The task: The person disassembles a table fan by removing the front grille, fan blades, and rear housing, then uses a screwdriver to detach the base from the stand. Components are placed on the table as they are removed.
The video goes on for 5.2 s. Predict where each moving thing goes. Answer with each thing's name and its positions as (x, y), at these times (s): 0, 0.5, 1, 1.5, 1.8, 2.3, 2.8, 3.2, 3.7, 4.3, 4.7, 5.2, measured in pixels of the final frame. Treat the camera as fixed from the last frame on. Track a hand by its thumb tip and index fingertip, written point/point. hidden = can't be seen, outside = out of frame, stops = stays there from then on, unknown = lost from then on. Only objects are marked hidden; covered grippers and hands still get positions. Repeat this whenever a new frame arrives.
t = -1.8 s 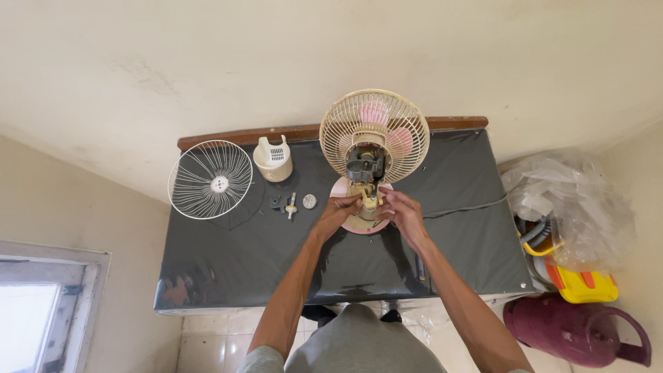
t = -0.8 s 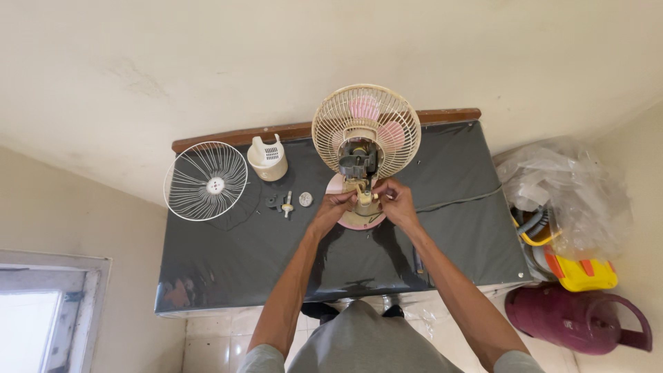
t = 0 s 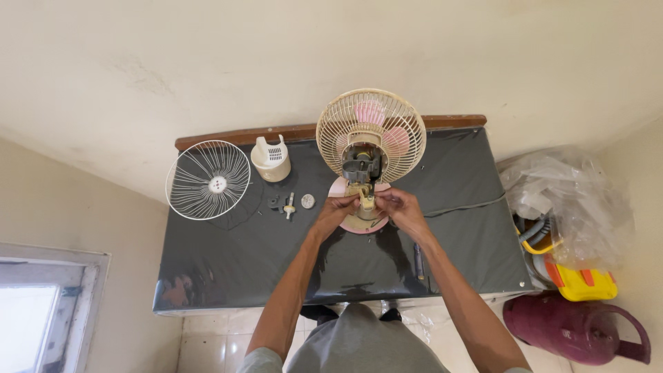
right hand: (376, 200)/(373, 195) (378, 204)/(375, 194) (377, 206)/(376, 197) (380, 198)/(376, 208) (379, 203)/(376, 196) (380, 202)/(377, 188) (384, 204)/(378, 196) (380, 202)/(379, 191) (376, 201)/(373, 194) (382, 198)/(374, 193) (386, 189)/(378, 199) (385, 199)/(379, 190)

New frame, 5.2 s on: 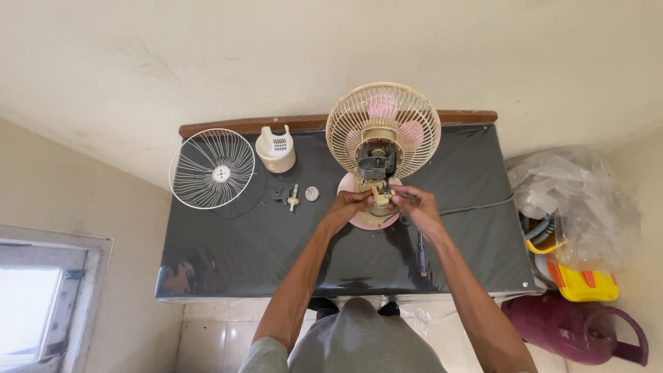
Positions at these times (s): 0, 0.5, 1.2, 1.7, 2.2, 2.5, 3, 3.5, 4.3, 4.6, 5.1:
right hand: (394, 197)/(389, 187) (395, 201)/(392, 187) (398, 196)/(392, 195) (399, 196)/(394, 193) (401, 192)/(393, 198) (402, 182)/(394, 195) (393, 188)/(388, 189) (396, 188)/(391, 188) (395, 197)/(393, 191) (404, 187)/(397, 199) (399, 200)/(394, 187)

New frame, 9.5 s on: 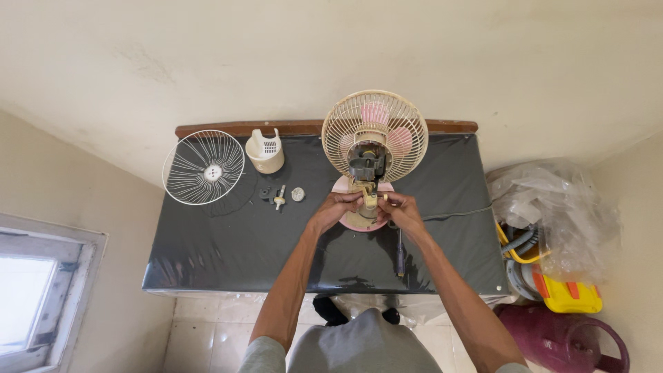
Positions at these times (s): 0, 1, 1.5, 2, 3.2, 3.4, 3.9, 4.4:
right hand: (378, 200)/(373, 196) (384, 202)/(378, 193) (384, 199)/(379, 192) (382, 200)/(377, 196) (382, 204)/(380, 196) (383, 203)/(383, 196) (375, 211)/(377, 189) (380, 197)/(380, 183)

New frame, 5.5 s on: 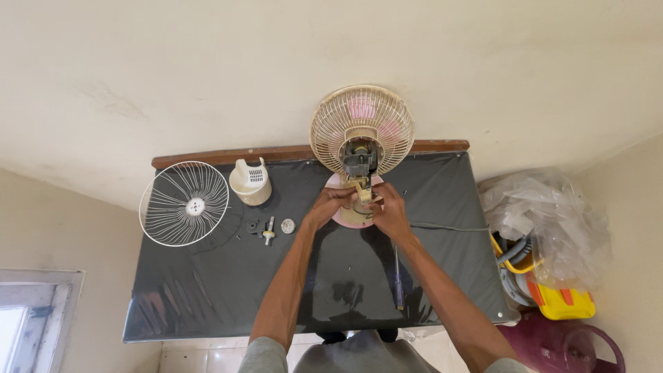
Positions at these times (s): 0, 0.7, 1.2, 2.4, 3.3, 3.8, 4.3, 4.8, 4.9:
metal bolt with cream wing knob: (377, 194) (378, 192) (378, 191) (378, 194) (380, 193) (387, 195) (386, 205) (384, 210) (380, 214)
left hand: (355, 198)/(360, 189) (356, 197)/(359, 188) (355, 198)/(359, 190) (353, 202)/(358, 188) (354, 198)/(358, 189) (355, 194)/(354, 189) (353, 201)/(352, 198) (347, 215)/(350, 211) (345, 218)/(350, 213)
right hand: (371, 203)/(369, 188) (379, 196)/(377, 190) (377, 194)/(375, 191) (382, 188)/(378, 189) (386, 184)/(387, 185) (378, 197)/(372, 194) (381, 209)/(376, 197) (379, 214)/(381, 204) (376, 218)/(378, 207)

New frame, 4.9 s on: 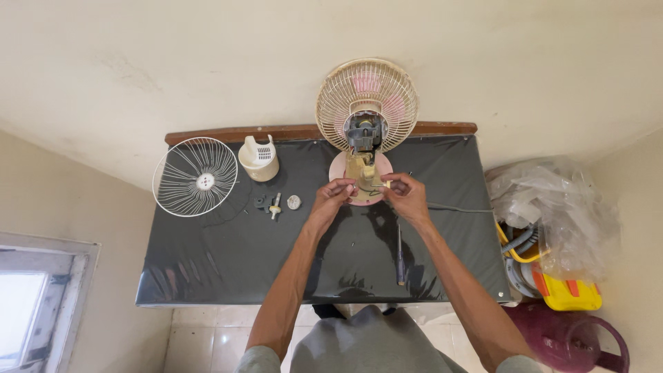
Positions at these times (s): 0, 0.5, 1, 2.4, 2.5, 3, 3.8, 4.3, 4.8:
metal bolt with cream wing knob: (384, 184) (375, 196) (369, 199) (365, 200) (367, 199) (368, 196) (369, 200) (364, 200) (354, 205)
left hand: (350, 188)/(355, 183) (358, 199)/(362, 196) (358, 201)/(360, 196) (349, 203)/(347, 198) (350, 200)/(348, 196) (351, 198)/(348, 194) (351, 197)/(353, 191) (350, 204)/(348, 196) (338, 210)/(337, 200)
right hand: (380, 188)/(382, 178) (373, 199)/(377, 187) (374, 203)/(377, 197) (367, 211)/(368, 198) (369, 210)/(371, 196) (373, 206)/(373, 197) (371, 210)/(375, 199) (376, 205)/(370, 192) (361, 205)/(358, 209)

